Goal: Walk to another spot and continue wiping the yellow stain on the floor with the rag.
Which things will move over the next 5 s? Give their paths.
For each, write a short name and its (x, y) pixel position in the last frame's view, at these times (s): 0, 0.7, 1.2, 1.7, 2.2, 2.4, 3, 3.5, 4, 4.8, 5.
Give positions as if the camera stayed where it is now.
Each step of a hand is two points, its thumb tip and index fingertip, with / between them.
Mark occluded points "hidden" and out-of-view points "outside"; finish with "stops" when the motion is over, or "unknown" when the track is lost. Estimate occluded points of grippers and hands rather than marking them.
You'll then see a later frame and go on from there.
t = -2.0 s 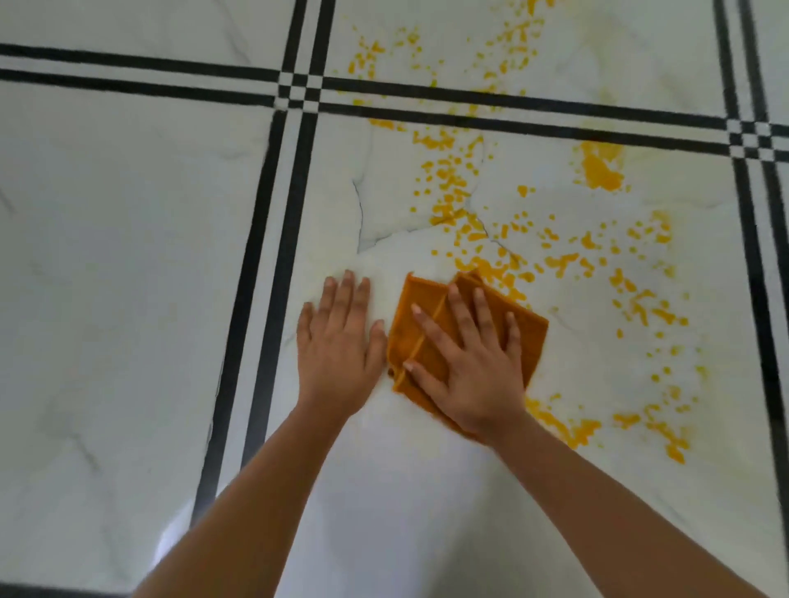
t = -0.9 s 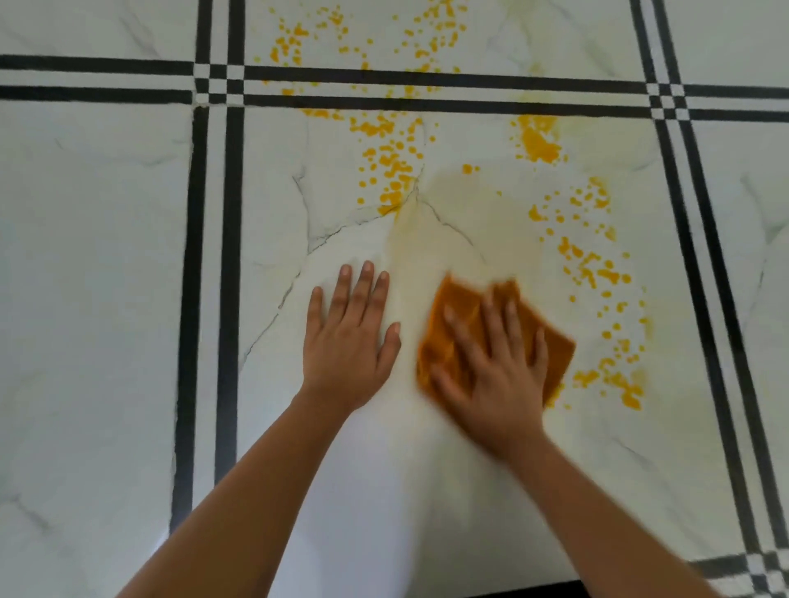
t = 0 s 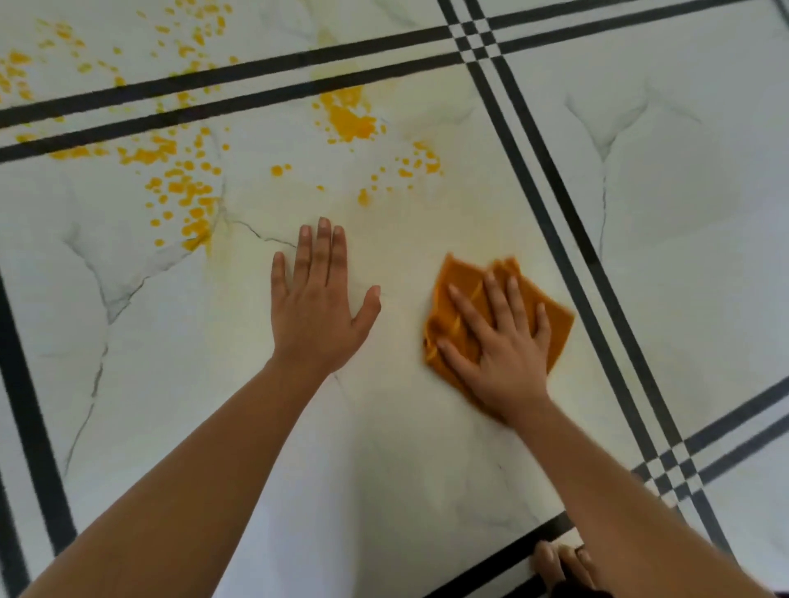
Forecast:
orange cloth rag: (496, 330) (476, 255) (460, 154) (390, 143) (395, 171) (393, 142) (450, 181) (415, 156) (285, 126) (270, 80) (338, 136)
left hand: (370, 285)/(331, 233) (371, 261)/(327, 213) (357, 212)/(312, 167) (334, 210)/(289, 168) (318, 208)/(269, 160) (315, 210)/(267, 165) (345, 225)/(302, 179) (396, 154)/(339, 134) (325, 99)/(275, 59) (326, 67)/(281, 9) (389, 144)/(378, 77)
right hand: (444, 339)/(459, 284) (451, 292)/(427, 242) (417, 164)/(412, 118) (348, 161)/(339, 111) (377, 200)/(348, 159) (339, 148)/(335, 101) (413, 196)/(398, 149) (435, 98)/(426, 82) (385, 104)/(384, 77) (399, 105)/(414, 78) (445, 98)/(463, 70)

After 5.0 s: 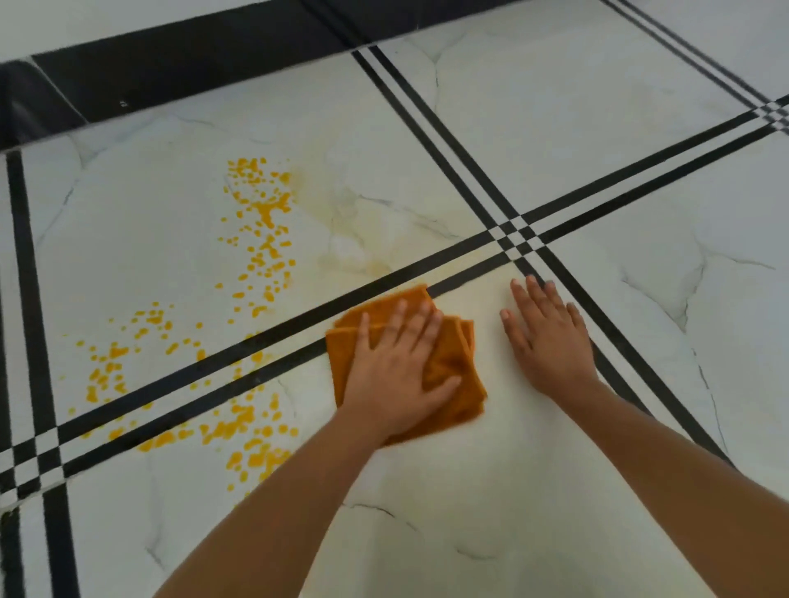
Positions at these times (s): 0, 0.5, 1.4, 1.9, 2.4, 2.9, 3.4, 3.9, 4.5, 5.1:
orange cloth rag: (407, 365) (432, 271) (438, 277) (396, 367) (215, 403) (263, 540) (324, 444) (413, 493) (294, 396) (257, 260)
left hand: (461, 369)/(437, 302) (486, 257)/(443, 216) (491, 261)/(441, 218) (448, 366)/(412, 304) (266, 368)/(198, 337) (329, 551)/(295, 456) (379, 428)/(316, 372) (480, 487)/(412, 413) (351, 385)/(302, 326) (302, 251)/(270, 205)
right hand: (506, 309)/(516, 275) (542, 282)/(549, 247) (548, 281)/(550, 246) (496, 340)/(502, 297) (381, 414)/(384, 351) (357, 407)/(366, 346) (468, 426)/(472, 375) (540, 432)/(539, 381) (399, 348)/(399, 308) (328, 200)/(339, 173)

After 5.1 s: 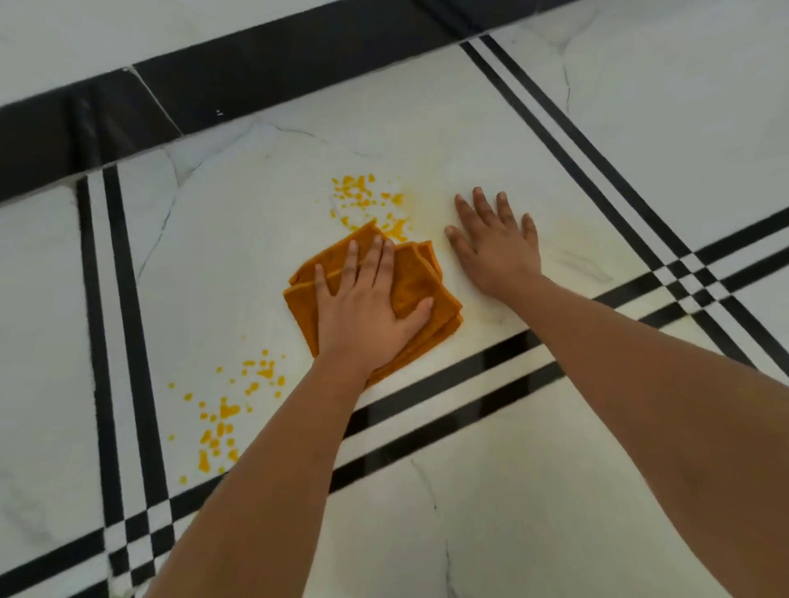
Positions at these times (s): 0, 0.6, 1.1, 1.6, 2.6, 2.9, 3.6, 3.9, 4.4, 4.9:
orange cloth rag: (374, 302) (371, 225) (457, 285) (399, 182) (496, 276) (487, 253) (529, 300) (584, 244) (556, 262) (603, 402)
left hand: (430, 297)/(387, 236) (423, 216)/(388, 166) (513, 298)/(493, 235) (451, 158)/(401, 126) (553, 286)/(522, 226) (551, 256)/(511, 196) (436, 272)/(396, 241) (452, 285)/(399, 253) (448, 285)/(398, 257) (487, 357)/(442, 295)
right hand: (453, 230)/(462, 195) (457, 221)/(460, 187) (514, 200)/(517, 165) (515, 201)/(518, 165) (582, 211)/(584, 178) (636, 298)/(636, 256) (483, 302)/(486, 247) (531, 247)/(551, 198) (511, 269)/(517, 218) (555, 401)/(548, 346)

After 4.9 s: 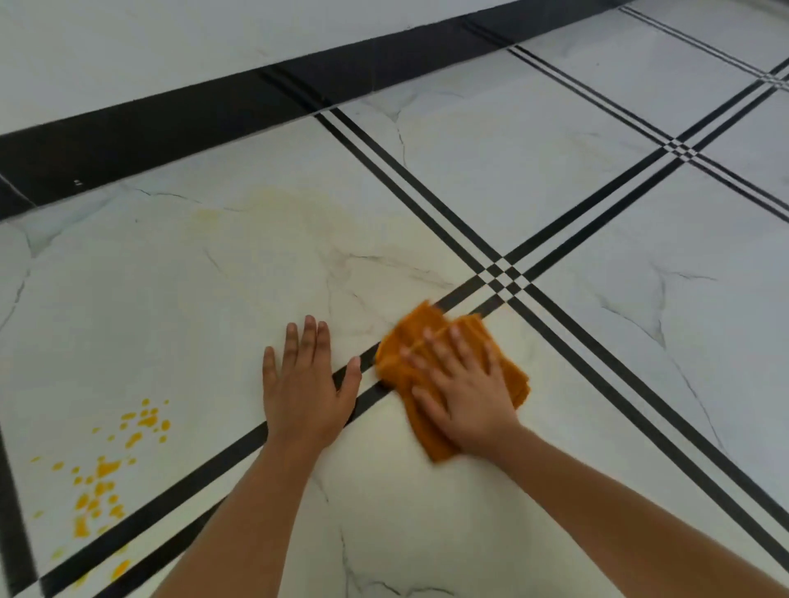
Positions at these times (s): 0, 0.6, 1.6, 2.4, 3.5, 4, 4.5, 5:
orange cloth rag: (450, 376) (460, 389) (286, 409) (75, 388) (191, 369) (236, 258) (169, 215) (298, 190)
left hand: (353, 359)/(317, 317) (349, 401)/(309, 358) (240, 462)/(209, 426) (6, 587)/outside (61, 587)/(21, 538) (162, 301)/(124, 279) (169, 309)/(138, 296) (162, 302)/(123, 278)
right hand: (415, 384)/(406, 343) (429, 368)/(419, 346) (291, 461)/(259, 426) (67, 426)/(52, 391) (173, 409)/(171, 367) (230, 285)/(220, 257) (167, 238)/(159, 218) (280, 205)/(286, 184)

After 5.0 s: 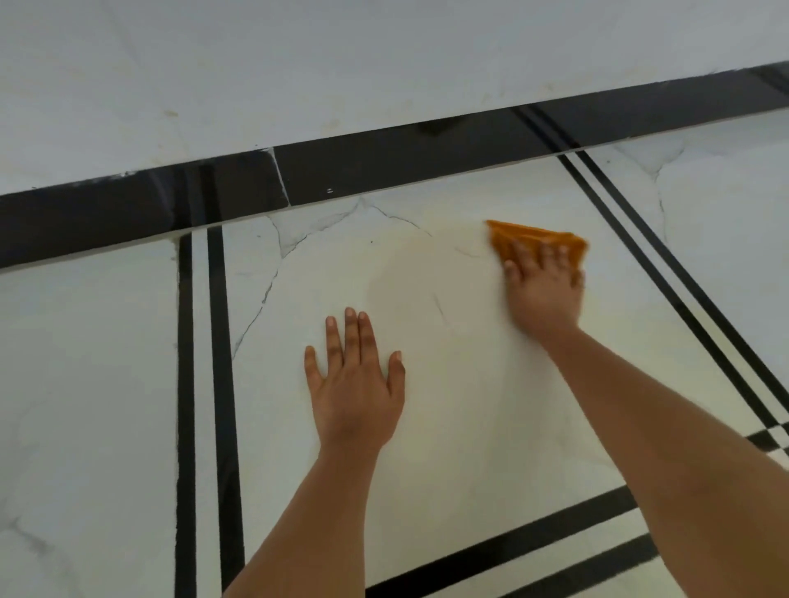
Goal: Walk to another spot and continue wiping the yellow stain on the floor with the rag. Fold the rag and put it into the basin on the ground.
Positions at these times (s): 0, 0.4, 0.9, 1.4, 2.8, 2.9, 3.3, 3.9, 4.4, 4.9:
orange cloth rag: (538, 248) (639, 351) (638, 486) outside hidden hidden hidden hidden hidden hidden
left hand: (391, 351)/(355, 308) (434, 391)/(407, 341) (567, 521)/(522, 429) outside/(631, 588) unknown
right hand: (513, 261)/(520, 236) (597, 357)/(613, 330) (628, 544)/(602, 473) outside unknown

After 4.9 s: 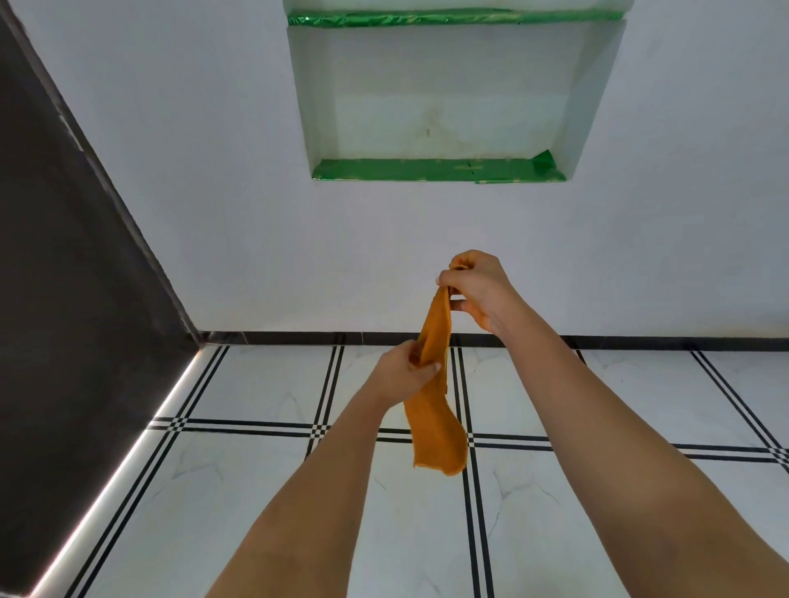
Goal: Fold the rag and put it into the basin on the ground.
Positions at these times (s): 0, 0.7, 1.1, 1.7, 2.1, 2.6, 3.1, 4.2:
orange cloth rag: (434, 388) (415, 382) (397, 358) (397, 362) (415, 350) (380, 361) (397, 387) (381, 327)
left hand: (441, 358)/(428, 345) (427, 281)/(426, 284) (377, 248)/(375, 253) (404, 301)/(403, 300) (397, 292)/(400, 287) (375, 266)/(389, 264) (372, 364)/(368, 353) (348, 276)/(339, 281)
right hand: (437, 280)/(444, 271) (425, 351)/(432, 327) (420, 369)/(423, 356) (428, 303)/(423, 293) (422, 300)/(423, 289) (420, 317)/(423, 314) (409, 366)/(412, 348) (387, 331)/(396, 312)

